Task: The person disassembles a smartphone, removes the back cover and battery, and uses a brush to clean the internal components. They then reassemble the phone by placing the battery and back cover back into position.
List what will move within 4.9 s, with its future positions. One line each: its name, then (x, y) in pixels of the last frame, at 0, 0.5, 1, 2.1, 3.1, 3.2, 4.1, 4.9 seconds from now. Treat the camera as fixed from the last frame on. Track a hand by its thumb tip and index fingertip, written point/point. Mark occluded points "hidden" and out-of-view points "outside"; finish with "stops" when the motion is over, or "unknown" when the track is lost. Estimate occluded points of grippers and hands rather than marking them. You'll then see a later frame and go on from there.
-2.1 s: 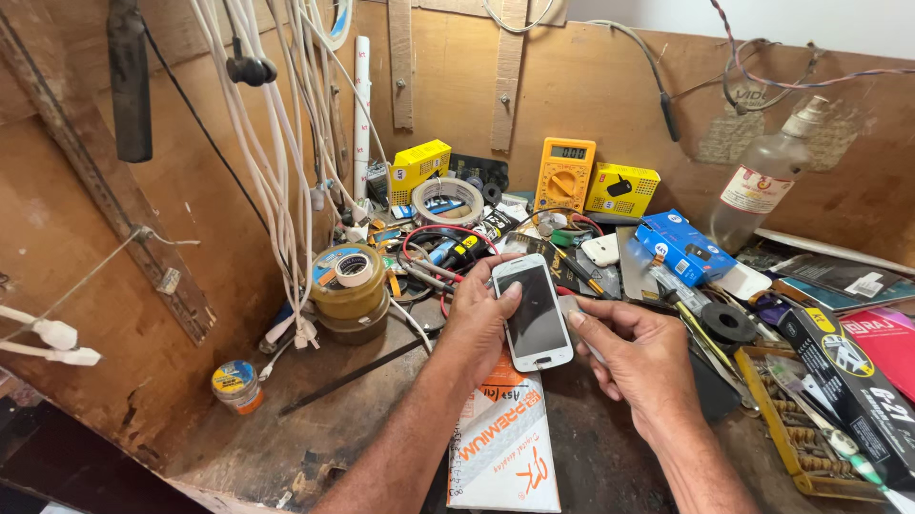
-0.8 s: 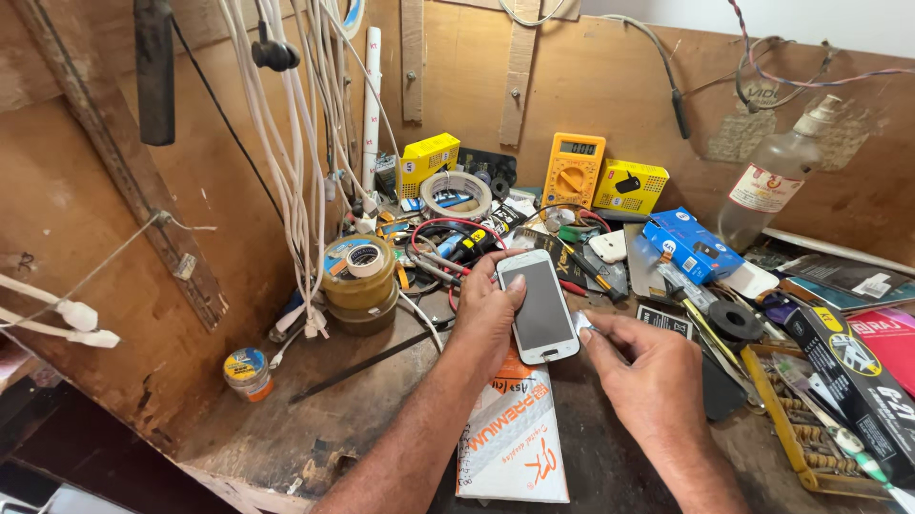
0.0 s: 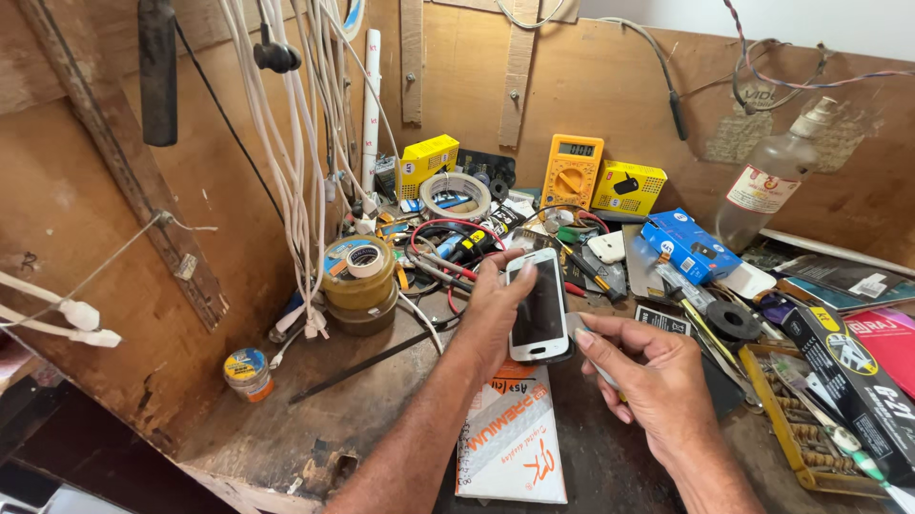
smartphone with white front and black open back: (538, 306) (542, 305) (539, 304) (543, 302) (528, 289) (527, 292) (552, 282) (547, 283)
flat metal pry tool with blue and white label: (595, 360) (598, 361) (593, 358) (573, 282) (608, 305) (601, 317) stops
left hand: (534, 265)/(528, 252) (581, 303)/(533, 253) (569, 301)/(534, 254) (578, 311)/(516, 245) (542, 276)/(515, 247) (537, 268)/(530, 245) (537, 261)/(560, 249) (517, 251)/(552, 240)
right hand: (585, 339)/(578, 323) (587, 334)/(580, 317) (585, 336)/(579, 317) (575, 286)/(575, 282) (579, 288)/(566, 312) (567, 296)/(561, 327) (541, 314)/(554, 302) (526, 325)/(581, 297)

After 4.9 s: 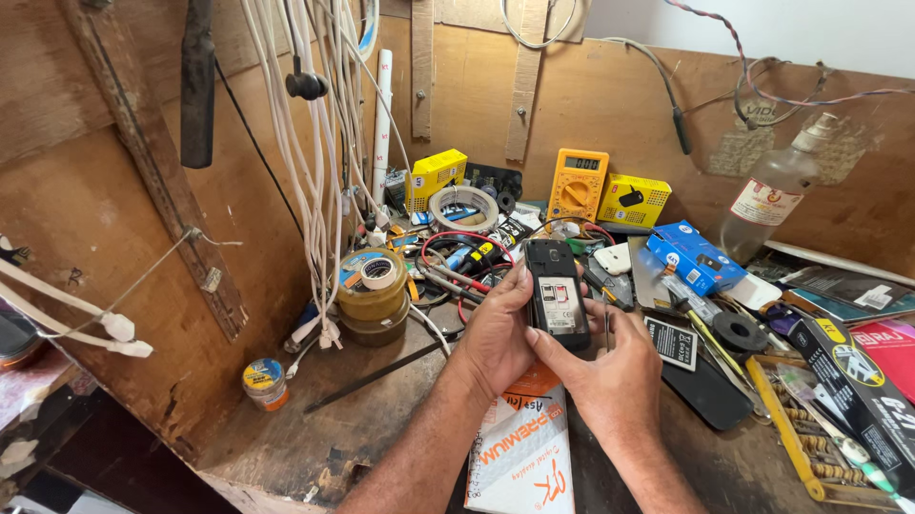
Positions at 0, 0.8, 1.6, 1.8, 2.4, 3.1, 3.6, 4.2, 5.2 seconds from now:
smartphone with white front and black open back: (556, 294) (563, 313) (563, 323) (567, 327) (572, 336) (569, 337) (571, 341) (573, 338) (592, 294)
flat metal pry tool with blue and white label: (610, 327) hidden (597, 263) (596, 263) (599, 270) (626, 306) (620, 297) (613, 288) (674, 342)
left hand: (526, 263)/(560, 253) (541, 275)/(563, 248) (550, 276)/(593, 274) (553, 279)/(600, 286) (560, 288)/(600, 287) (561, 288)/(598, 292) (565, 292)/(600, 293) (560, 290)/(597, 277) (539, 264)/(563, 269)
right hand: (535, 335)/(589, 308) (599, 262)/(577, 274) (603, 270)/(604, 254) (602, 267)/(608, 249) (600, 274)/(604, 259) (596, 301)/(594, 277) (597, 308)/(589, 284) (620, 298)/(624, 281) (639, 306)/(657, 321)

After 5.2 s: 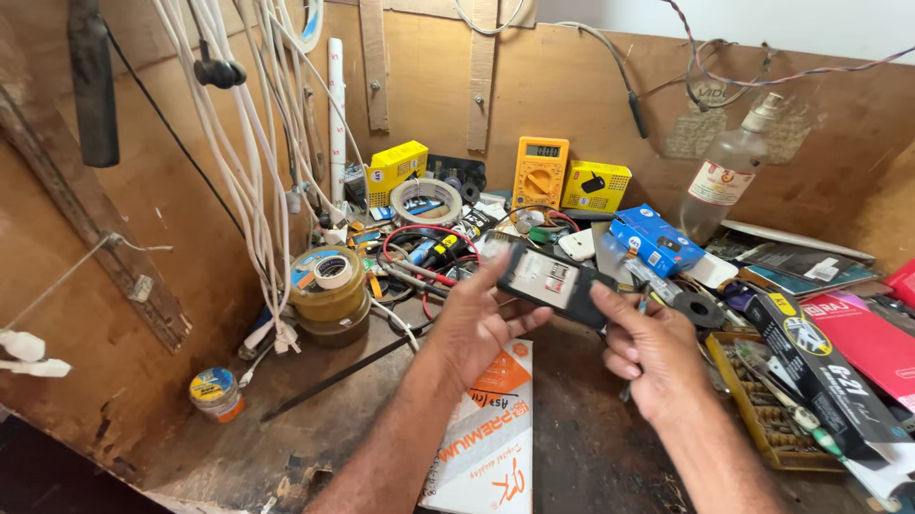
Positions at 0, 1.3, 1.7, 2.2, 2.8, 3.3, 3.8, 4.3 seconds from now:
smartphone with white front and black open back: (555, 283) (508, 289) stops
flat metal pry tool with blue and white label: (638, 326) (563, 306) (560, 308) (583, 325) (585, 320) (587, 315) (581, 321) hidden
left hand: (500, 256)/(526, 259) (514, 287)/(510, 266) stops
right hand: (602, 292)/(620, 306) (564, 309)/(567, 295) (559, 315)/(561, 298) (558, 319)/(559, 300) (549, 327)/(549, 312) (571, 307)/(572, 290) (553, 315)/(554, 299) (547, 330)/(542, 311)

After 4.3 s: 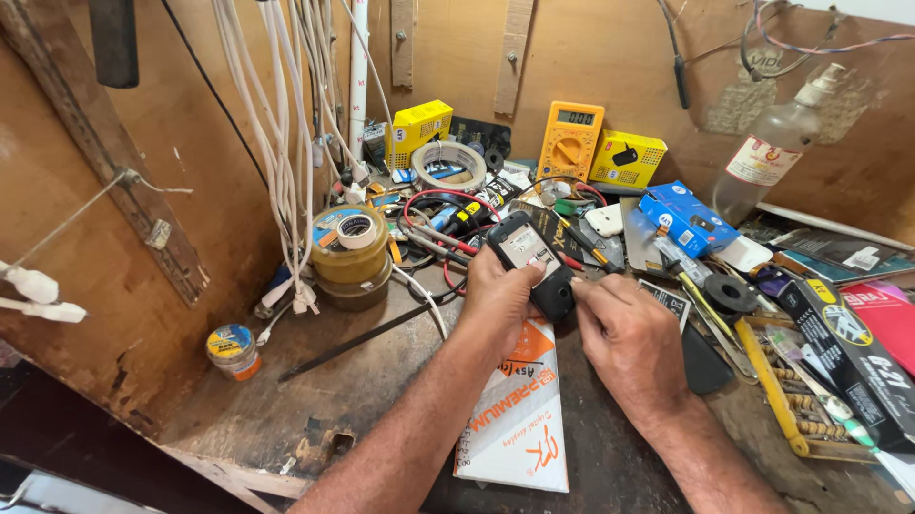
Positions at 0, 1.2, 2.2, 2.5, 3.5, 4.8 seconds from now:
flat metal pry tool with blue and white label: hidden (627, 297) (597, 299) (602, 299) (620, 297) (617, 300)
right hand: (581, 306)/(577, 286) (604, 287)/(610, 269) (588, 300)/(585, 279) (585, 305)/(577, 284) (600, 287)/(602, 267) (602, 293)/(601, 275)

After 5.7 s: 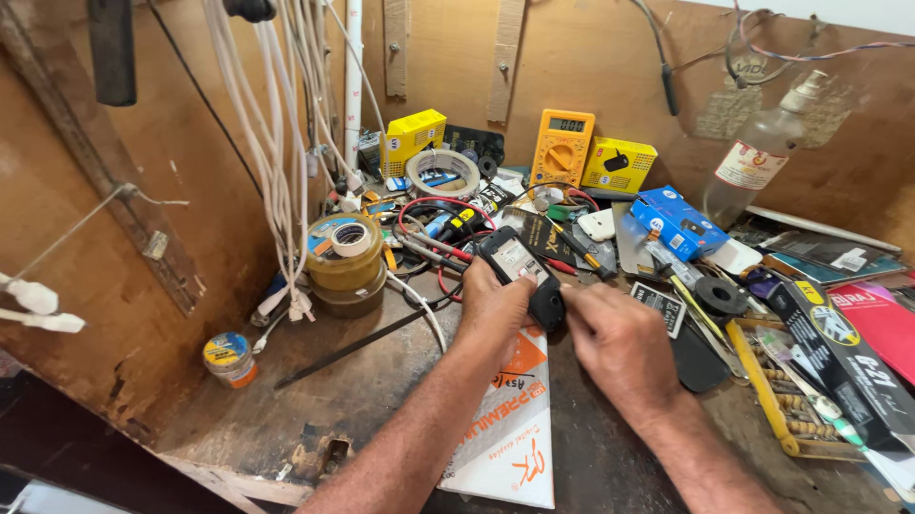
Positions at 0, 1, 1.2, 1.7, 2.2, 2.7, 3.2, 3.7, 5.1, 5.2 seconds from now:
smartphone with white front and black open back: (520, 276) (522, 275) (526, 270) (528, 262) (537, 262) (547, 270) (535, 270) (533, 270) (524, 269) (525, 268)
flat metal pry tool with blue and white label: hidden (614, 298) (624, 289) (593, 287) (597, 296) (613, 295) (624, 321) (626, 361) stops
metal tweezers: (715, 347) (715, 347) (715, 347) (715, 347) (715, 347) (715, 347) (715, 347) hidden (654, 311) (632, 299)
left hand: (534, 275)/(518, 256) (530, 275)/(517, 246) (532, 272)/(520, 248) (535, 264)/(533, 234) (542, 266)/(543, 242) (570, 285)/(558, 232) (551, 277)/(543, 234) (547, 280)/(542, 237) (540, 274)/(532, 235) (539, 273)/(531, 235)
right hand: (568, 309)/(565, 289) (599, 287)/(601, 271) (605, 279)/(605, 269) (577, 294)/(581, 295) (572, 304)/(580, 305) (592, 299)/(596, 307) (592, 318)/(610, 306) (710, 316)/(708, 317) (642, 263)/(615, 267) (624, 270)/(601, 278)

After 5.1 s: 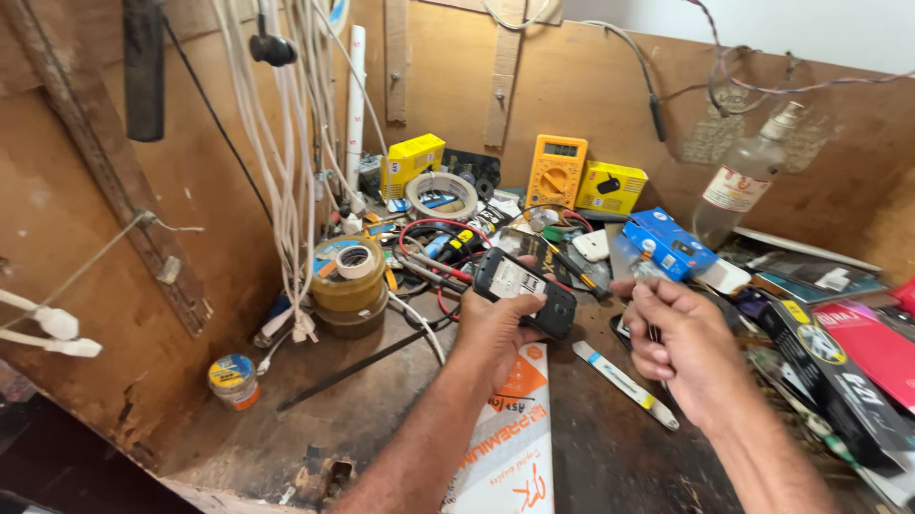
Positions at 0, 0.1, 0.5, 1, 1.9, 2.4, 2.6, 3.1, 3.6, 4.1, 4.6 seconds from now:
metal tweezers: (653, 337) (632, 325) (586, 301) (586, 302) (602, 318) (604, 303) (611, 308) (627, 321) (660, 351) stops
left hand: (540, 298)/(532, 260) (540, 297)/(531, 260) (540, 297)/(532, 259) (542, 298)/(536, 260) (544, 299)/(539, 263) (553, 300)/(548, 264) stops
right hand: (640, 288)/(614, 292) (623, 294)/(600, 302) (596, 308)/(595, 312) (590, 305)/(592, 310) (584, 312)/(598, 314) (593, 307)/(602, 312) (591, 307)/(600, 313) (608, 303)/(620, 307) (725, 267)/(726, 267) (795, 281)/(760, 257) (767, 278)/(761, 268)

